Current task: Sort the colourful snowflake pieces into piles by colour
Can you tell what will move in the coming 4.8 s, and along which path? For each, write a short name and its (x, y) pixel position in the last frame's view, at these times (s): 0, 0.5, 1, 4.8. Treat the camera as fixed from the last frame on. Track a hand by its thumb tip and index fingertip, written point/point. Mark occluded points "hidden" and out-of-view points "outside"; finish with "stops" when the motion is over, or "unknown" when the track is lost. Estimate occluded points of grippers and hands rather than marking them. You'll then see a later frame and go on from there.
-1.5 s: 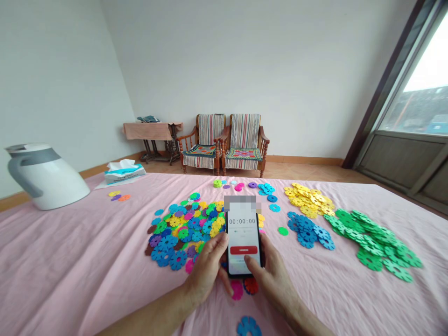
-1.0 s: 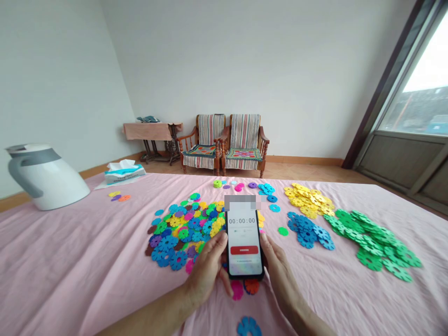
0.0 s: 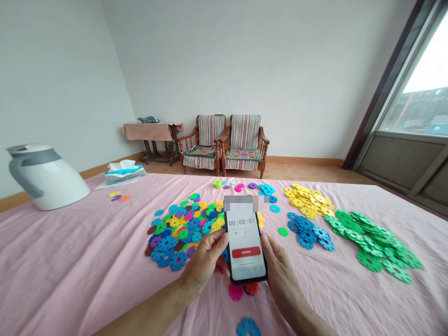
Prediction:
blue snowflake piece: (249, 329) (249, 329) (249, 329) (256, 308)
left hand: (234, 235)/(239, 237) (234, 236)/(239, 237) (231, 232)/(237, 238) (255, 314)/(265, 314)

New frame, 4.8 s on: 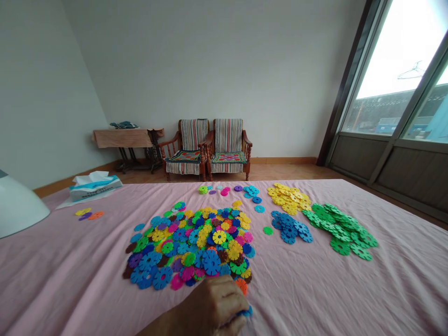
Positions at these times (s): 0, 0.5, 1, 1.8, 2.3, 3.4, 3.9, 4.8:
blue snowflake piece: (246, 313) (232, 265) (228, 269) (229, 263) (264, 196) (256, 199) stops
left hand: (245, 319)/(255, 317) (229, 264)/(230, 267) (224, 262)/(228, 257) (222, 250)/(223, 248) (215, 245)/(218, 244) stops

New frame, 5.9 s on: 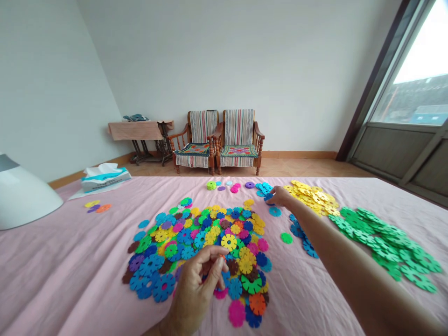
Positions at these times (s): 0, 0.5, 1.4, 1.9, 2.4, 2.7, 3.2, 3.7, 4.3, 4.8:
blue snowflake piece: (270, 198) (333, 242) (332, 253) (333, 252) (322, 257) (325, 259) (325, 255) (268, 201) (265, 203) (265, 203)
right hand: (267, 203)/(269, 197) (324, 242)/(323, 240) (328, 255)/(322, 242) (328, 259)/(322, 243) (320, 262)/(325, 262) (323, 265)/(315, 256) (319, 251)/(316, 251) (268, 199)/(270, 200) (272, 206)/(276, 206) (276, 204)/(277, 203)

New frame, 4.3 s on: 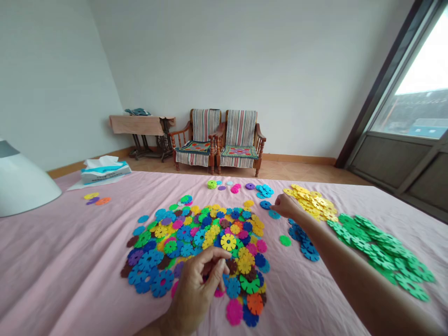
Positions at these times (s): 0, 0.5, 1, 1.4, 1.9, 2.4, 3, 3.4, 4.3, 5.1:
small light blue snowflake piece: (274, 214) (275, 206) (269, 193) hidden hidden hidden hidden hidden hidden hidden
small yellow snowflake piece: hidden hidden hidden hidden hidden (262, 228) (271, 235) (270, 238) (266, 216) (248, 204)
right hand: (271, 208)/(275, 209) (276, 206)/(277, 206) (270, 194)/(271, 198) (258, 231)/(256, 220) (256, 229)/(252, 218) (267, 227)/(263, 228) (274, 244)/(263, 227) (273, 245)/(265, 236) (267, 217)/(264, 219) (258, 218)/(250, 215)

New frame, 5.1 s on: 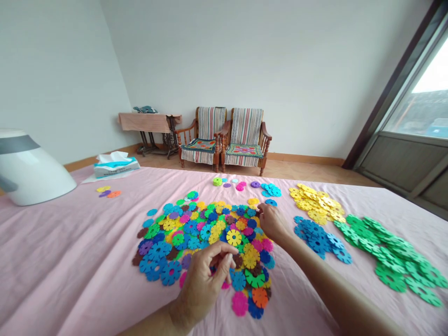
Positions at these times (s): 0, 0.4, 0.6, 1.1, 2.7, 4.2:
small yellow snowflake piece: (281, 239) (281, 239) hidden hidden (279, 238) (252, 199)
left hand: (233, 256)/(237, 257) (234, 256)/(237, 256) (234, 255)/(237, 256) (234, 257)/(237, 258) (255, 255)/(260, 246) (249, 219)/(245, 211)
right hand: (263, 215)/(256, 212) (252, 225)/(237, 219) (257, 218)/(243, 213) (258, 214)/(249, 207) (283, 243)/(281, 235) (255, 215)/(246, 203)

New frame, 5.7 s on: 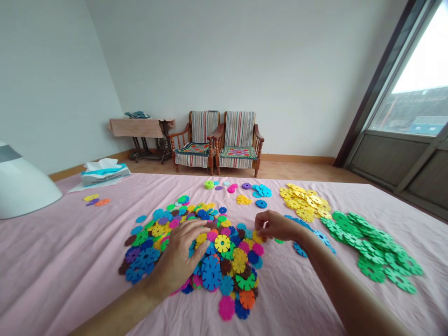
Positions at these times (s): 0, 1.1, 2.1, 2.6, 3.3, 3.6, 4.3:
small yellow snowflake piece: (258, 236) (256, 236) (244, 204) stops
small yellow snowflake piece: hidden (250, 244) (250, 244) (248, 243) (249, 222) (248, 210) (248, 210)
left hand: (208, 241)/(212, 233) (195, 243)/(201, 241) stops
right hand: (262, 236)/(260, 235) (263, 244)/(256, 235) (254, 225)/(253, 223) (254, 251)/(246, 241) (250, 221)/(252, 224) (255, 216)/(252, 217) (251, 249)/(250, 239)

